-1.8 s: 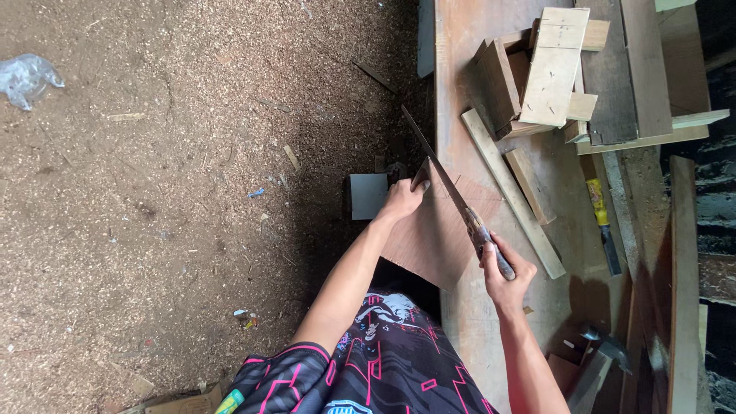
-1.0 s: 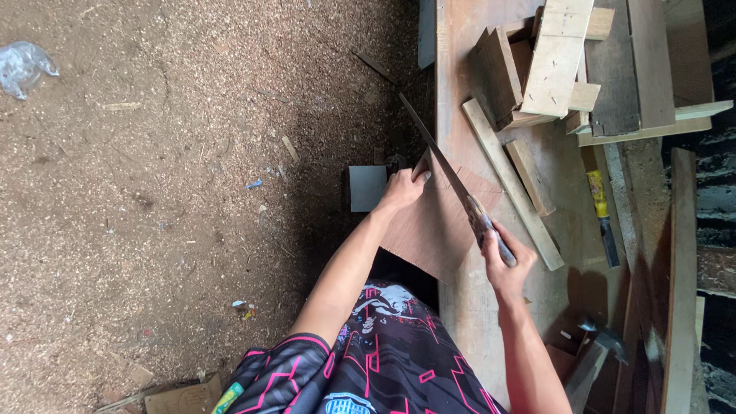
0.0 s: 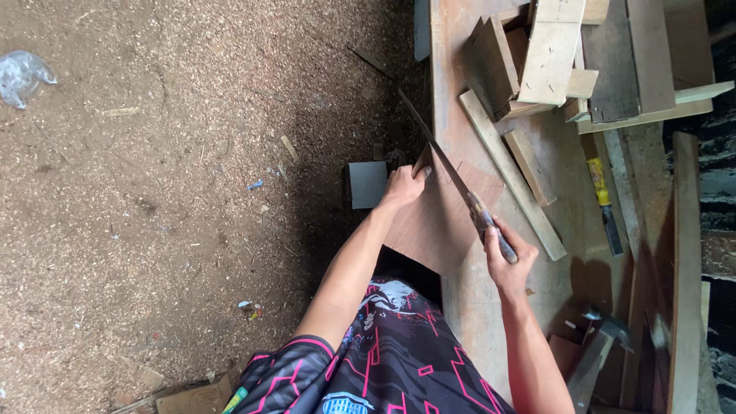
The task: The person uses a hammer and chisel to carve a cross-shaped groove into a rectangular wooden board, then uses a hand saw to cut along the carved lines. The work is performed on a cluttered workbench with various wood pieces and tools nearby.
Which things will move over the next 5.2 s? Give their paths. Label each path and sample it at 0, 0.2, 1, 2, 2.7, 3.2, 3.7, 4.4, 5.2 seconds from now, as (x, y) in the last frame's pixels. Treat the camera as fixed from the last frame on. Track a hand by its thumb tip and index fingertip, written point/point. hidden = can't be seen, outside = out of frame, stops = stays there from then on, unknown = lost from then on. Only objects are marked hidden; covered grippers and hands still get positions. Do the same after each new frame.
hand saw: (462, 186) (463, 191) (457, 183) (459, 191) (470, 203) (467, 193) (458, 177) (459, 184) (473, 199)
right hand: (491, 230)/(494, 219) (492, 232)/(495, 222) (484, 224)/(490, 213) (489, 236)/(495, 225) (500, 249)/(505, 237) (495, 237)/(501, 226) (483, 217)/(488, 206) (488, 224)/(492, 214) (500, 237)/(502, 227)

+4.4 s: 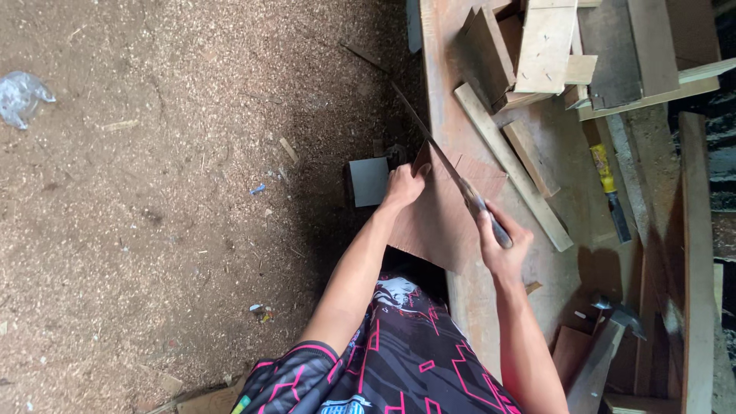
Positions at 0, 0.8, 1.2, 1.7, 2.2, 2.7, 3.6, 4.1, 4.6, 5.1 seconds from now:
hand saw: (455, 175) (469, 189) (450, 163) (458, 176) (474, 197) (480, 204) (460, 176) (473, 198) (480, 214) (472, 193)
right hand: (487, 213)/(490, 203) (499, 225)/(501, 215) (477, 201)/(480, 191) (493, 216)/(494, 207) (511, 238)/(508, 230) (521, 249)/(517, 240) (491, 215)/(492, 207) (508, 241)/(507, 231) (516, 256)/(514, 247) (504, 232)/(502, 224)

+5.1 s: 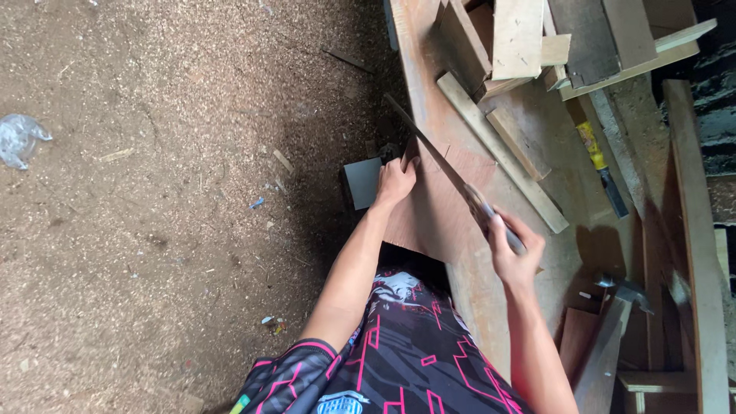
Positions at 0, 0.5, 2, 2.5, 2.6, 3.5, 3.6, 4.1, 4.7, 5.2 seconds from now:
hand saw: (460, 183) (466, 188) (438, 194) (435, 183) (440, 195) (440, 209) (433, 187) (431, 184) (433, 184) (417, 178)
reddish plywood board: (437, 200) (428, 194) (414, 199) (413, 200) (413, 199) (413, 201) (413, 201) (409, 208) (408, 203) (404, 199)
left hand: (415, 159)/(407, 168) (405, 154)/(393, 159) (394, 138)/(391, 159) (395, 137)/(391, 159) (395, 138)/(392, 160) (397, 142)/(394, 165) (401, 143)/(392, 164) (401, 145)/(394, 165) (398, 142)/(394, 162) (388, 135)/(386, 160)
right hand: (495, 219)/(493, 211) (505, 219)/(501, 214) (458, 236)/(457, 238) (457, 224)/(455, 226) (460, 240)/(459, 243) (457, 250)/(455, 253) (451, 227)/(449, 229) (445, 219)/(445, 222) (449, 221)/(449, 225) (430, 221)/(431, 222)

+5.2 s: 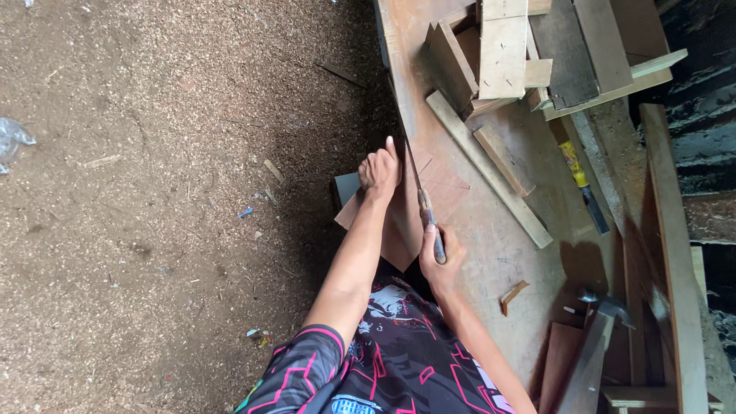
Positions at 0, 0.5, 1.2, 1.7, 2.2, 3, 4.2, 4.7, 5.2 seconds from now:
hand saw: (419, 184) (424, 192) (428, 209) (426, 186) (419, 164) (426, 181) (425, 174) (427, 188) (435, 225)
right hand: (430, 226)/(431, 227) (438, 235)/(438, 236) (442, 252)/(442, 251) (443, 227)/(440, 229) (435, 204)/(434, 205) (443, 219)/(442, 222) (441, 213)/(438, 215) (445, 227)/(442, 232) (450, 274)/(446, 277)

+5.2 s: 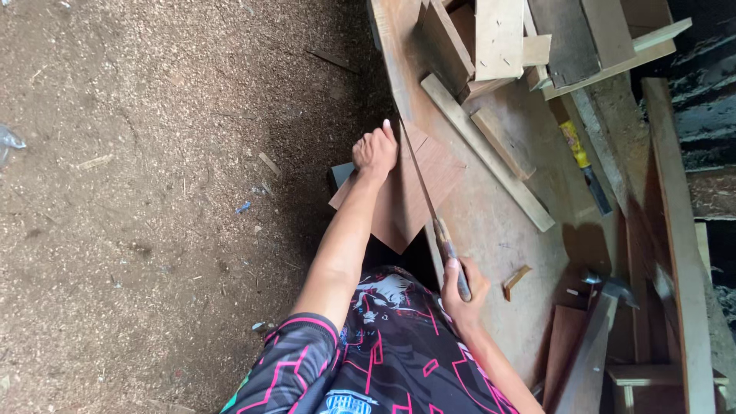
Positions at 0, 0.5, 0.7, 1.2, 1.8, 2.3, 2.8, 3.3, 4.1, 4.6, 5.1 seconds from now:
hand saw: (432, 209) (425, 179) (432, 199) (421, 168) (414, 147) (424, 181) (429, 209) (417, 157) (419, 181) (444, 247) (422, 190)
reddish plywood board: (398, 185) (397, 184) (398, 183) (399, 185) (394, 182) (397, 184) (395, 185) (395, 182) (395, 186) (397, 185) (388, 157)
left hand: (385, 121)/(383, 144) (386, 118)/(381, 137) (387, 119)/(383, 140) (387, 120)/(384, 142) (384, 119)/(379, 139) (387, 122)/(382, 141) (384, 122)/(379, 142) (385, 120)/(380, 139) (386, 123)/(381, 142) (385, 122)/(381, 144) (374, 92)/(370, 115)
right hand: (450, 259)/(447, 262) (439, 220)/(438, 222) (450, 247)/(447, 251) (436, 208)/(435, 221) (432, 190)/(431, 194) (440, 225)/(438, 229) (448, 259)/(447, 262) (431, 202)/(431, 205) (431, 226)/(432, 227) (468, 307)/(465, 305) (442, 242)/(442, 243)

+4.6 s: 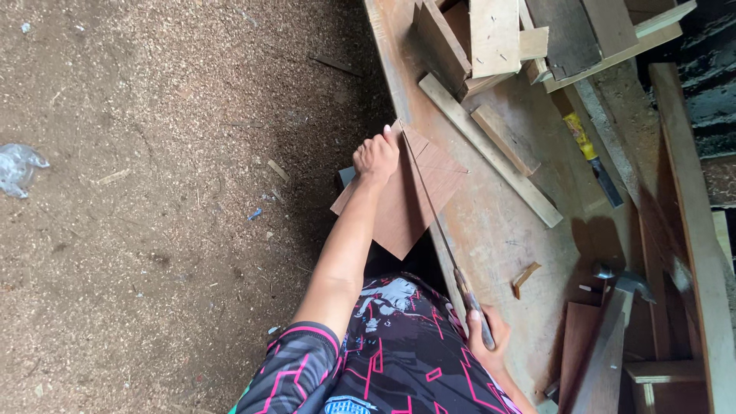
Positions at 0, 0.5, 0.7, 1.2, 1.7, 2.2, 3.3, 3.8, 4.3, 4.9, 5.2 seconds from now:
hand saw: (449, 251) (425, 194) (424, 211) (423, 179) (438, 164) (429, 167) (428, 179) (417, 152) (420, 158) (420, 160) (427, 178)
reddish plywood board: (400, 190) (391, 162) (384, 158) (387, 156) (389, 165) (396, 172) (399, 176) (395, 177) (402, 184) stops
left hand: (387, 127)/(384, 149) (376, 99)/(372, 121) (370, 91)/(365, 112) (374, 91)/(371, 115) (377, 98)/(373, 120) (383, 105)/(379, 129) (383, 113)/(380, 134) (386, 113)/(381, 131) (387, 127)/(386, 152) (387, 142)/(372, 154) (383, 147)/(363, 125)
right hand: (473, 311)/(470, 308) (446, 245)/(446, 246) (446, 259)/(446, 258) (444, 237)/(440, 241) (467, 214)/(456, 222) (457, 213)/(448, 223) (449, 225)/(447, 230) (434, 190)/(433, 194) (437, 202)/(437, 206) (436, 204)/(438, 204) (444, 220)/(445, 223)

